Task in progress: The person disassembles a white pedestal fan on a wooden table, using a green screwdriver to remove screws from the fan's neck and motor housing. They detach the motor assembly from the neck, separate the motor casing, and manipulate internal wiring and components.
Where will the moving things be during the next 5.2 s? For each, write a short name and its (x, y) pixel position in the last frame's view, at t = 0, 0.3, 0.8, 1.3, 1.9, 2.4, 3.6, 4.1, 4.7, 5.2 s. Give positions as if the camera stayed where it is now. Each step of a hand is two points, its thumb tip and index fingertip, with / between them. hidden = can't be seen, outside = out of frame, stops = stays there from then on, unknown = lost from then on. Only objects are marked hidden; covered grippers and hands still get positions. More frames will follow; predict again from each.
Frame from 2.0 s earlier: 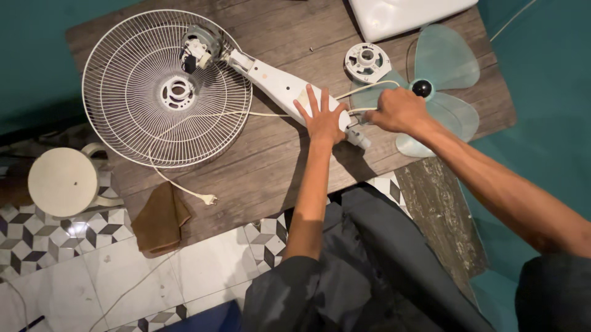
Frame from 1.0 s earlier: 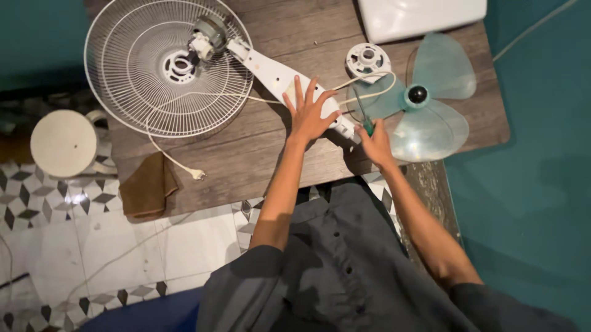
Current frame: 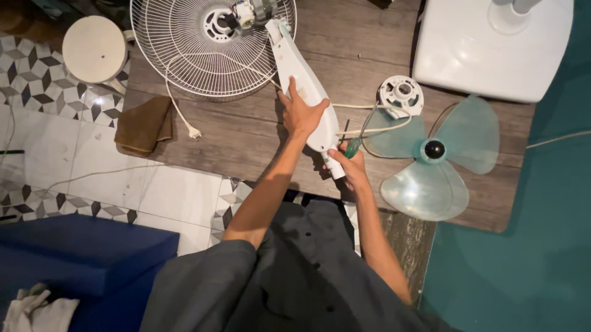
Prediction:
white fan neck with motor: (297, 78) (307, 73) (311, 69) (309, 65) (310, 63) (308, 67) (286, 61) (281, 63) (280, 79) (280, 73)
green-handled screwdriver: (356, 143) (359, 145) (385, 149) (450, 91) (426, 80) (434, 85) stops
round white slotted motor plate: (400, 96) (400, 96) (400, 96) (400, 96) (400, 96) (404, 92) (411, 91) stops
left hand: (328, 102)/(288, 75) (323, 98)/(296, 74) (332, 84)/(290, 74) (336, 86)/(290, 70) (338, 85)/(291, 70) (336, 87)/(290, 71) (315, 87)/(273, 68) (308, 89)/(270, 69) (300, 109)/(263, 80) (269, 42)/(233, 26)
right hand: (330, 151)/(333, 151) (341, 152)/(344, 152) (379, 147)/(380, 153) (452, 100)/(459, 91) (435, 91)/(441, 73) (395, 77)/(400, 64) (305, 112)/(311, 72) (296, 114)/(307, 77) (309, 64)/(308, 58) (311, 17)/(310, 11)

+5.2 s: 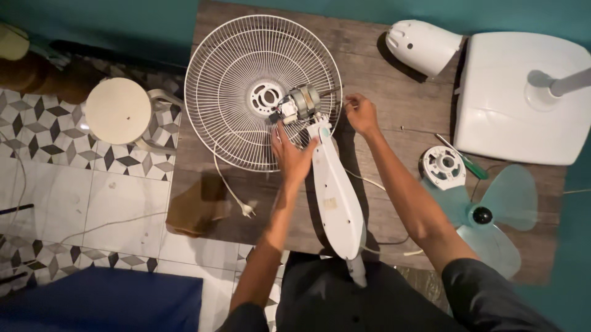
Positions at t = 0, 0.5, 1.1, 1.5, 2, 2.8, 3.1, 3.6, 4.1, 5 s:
white fan neck with motor: (328, 171) (330, 162) (320, 163) (321, 169) (355, 180) (417, 183) (414, 182) (397, 188) (397, 188) (404, 200)
left hand: (317, 141)/(277, 122) (322, 114)/(301, 80) (307, 115)/(281, 85) (298, 119)/(271, 85) (348, 106)/(323, 61) (415, 115)/(395, 55) (422, 116)/(403, 98) (402, 119)/(403, 116) (409, 120)/(400, 108) (420, 127)/(410, 111)
right hand: (350, 105)/(348, 97) (344, 97)/(346, 95) (346, 95)/(347, 94) (341, 127)/(338, 128) (354, 202)/(350, 169) (397, 211)/(426, 185) (396, 206)/(428, 181) (377, 211)/(404, 179) (378, 213)/(406, 185) (379, 220)/(414, 196)

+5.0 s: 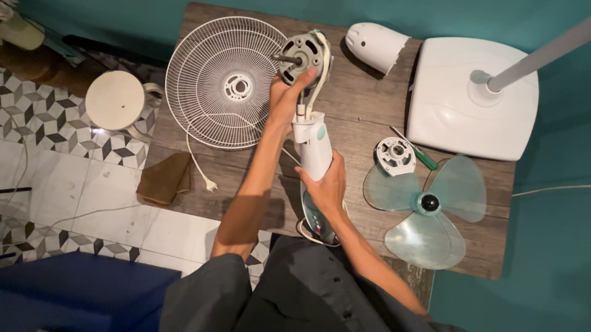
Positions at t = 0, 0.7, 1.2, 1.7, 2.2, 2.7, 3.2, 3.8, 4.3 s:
white fan neck with motor: (314, 148) (314, 154) (317, 173) (331, 179) (331, 183) (340, 178) (348, 185) (357, 186) (374, 182)
left hand: (311, 72)/(312, 64) (312, 86)/(310, 70) (320, 126)/(324, 94) (352, 150)/(359, 123) (308, 161)/(344, 127) (322, 168)/(347, 130) (327, 156)/(363, 144) (338, 155)/(371, 148) (389, 207)/(388, 149)
right hand: (298, 171)/(329, 149) (296, 175)/(331, 151) (371, 145)/(394, 64) (370, 165)/(354, 75) (380, 171)/(365, 84) (390, 166)/(386, 78) (410, 180)/(385, 94) (407, 167)/(383, 89) (446, 171)/(435, 89)

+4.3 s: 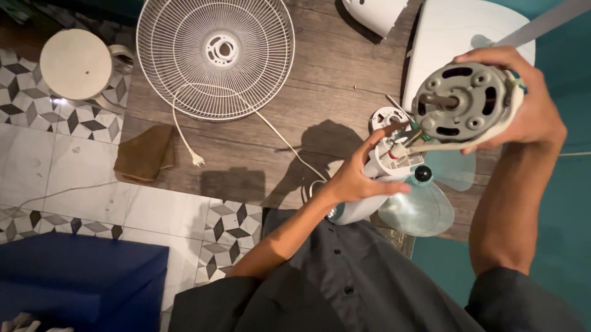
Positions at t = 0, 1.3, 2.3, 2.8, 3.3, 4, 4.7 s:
white fan neck with motor: (388, 164) (379, 151) (319, 103) (304, 117) (291, 114) (278, 125) (276, 135)
black capacitor with wires: hidden hidden hidden (389, 88) (368, 92) (337, 105) (350, 97)
left hand: (404, 191)/(403, 128) (394, 159)/(403, 99) (346, 116)/(323, 45) (297, 103)/(292, 53) (237, 73)/(271, 47) (220, 73)/(238, 37) (198, 72)/(256, 52)
right hand: (465, 152)/(465, 62) (456, 175)/(454, 86) unknown

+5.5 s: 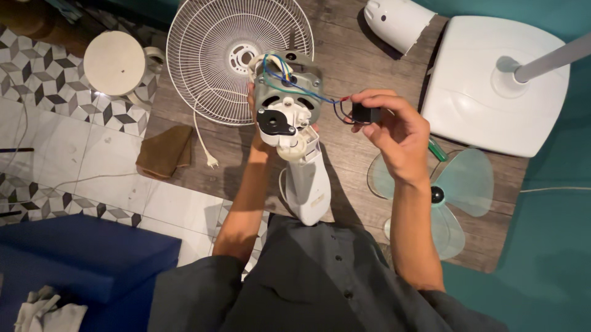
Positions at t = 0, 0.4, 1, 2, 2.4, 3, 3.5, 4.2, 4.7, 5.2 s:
white fan neck with motor: (301, 150) (306, 152) (311, 139) (327, 132) (325, 135) (323, 136) (322, 137) (326, 129) (335, 115) (340, 104)
black capacitor with wires: (366, 112) (369, 114) (360, 114) (406, 95) (377, 112) (376, 109) (360, 105) (353, 81) (383, 48) (391, 34)
left hand: (249, 96)/(303, 87) (260, 88)/(311, 81) (282, 58)/(327, 60) (305, 53)/(337, 50) (308, 55)/(340, 56) (303, 61)/(330, 56) (302, 60)/(330, 57) (309, 52)/(336, 54) (330, 43)/(350, 55) (338, 36)/(353, 54)
right hand: (364, 127)/(367, 105) (373, 128)/(374, 96) (366, 120)/(359, 106) (419, 101)/(394, 103) (396, 116)/(389, 99) (381, 120)/(394, 92) (365, 121)/(373, 99) (358, 97)/(365, 79) (394, 59)/(378, 60) (402, 45)/(388, 49)

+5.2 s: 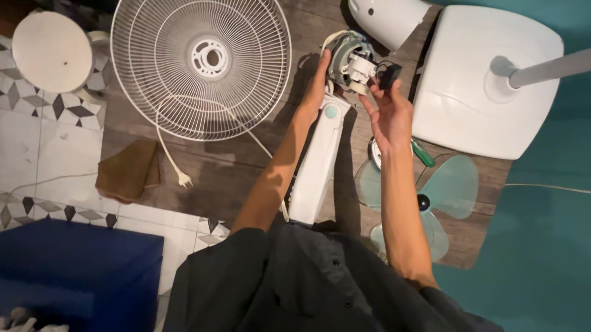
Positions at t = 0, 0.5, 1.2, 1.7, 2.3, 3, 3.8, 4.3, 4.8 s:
white fan neck with motor: (328, 129) (329, 130) (327, 128) (327, 123) (309, 131) (312, 130) (314, 129) (324, 109) (335, 120)
black capacitor with wires: (389, 76) (383, 77) (388, 83) (384, 82) (366, 80) (357, 84) hidden hidden hidden
left hand: (325, 53)/(342, 67) (326, 72)/(330, 76) (333, 77)/(327, 63) (345, 67)/(354, 49) (318, 82)/(326, 56) (340, 72)/(336, 52) (341, 65)/(336, 48) (336, 10)/(330, 0) (369, 11)/outside
right hand: (400, 82)/(384, 83) (393, 80)/(379, 83) (397, 87)/(381, 85) (393, 86)/(378, 84) (376, 84)/(361, 82) (366, 88)/(361, 82) (329, 101)/(329, 92) (310, 98)/(343, 68) (334, 103)/(325, 76)

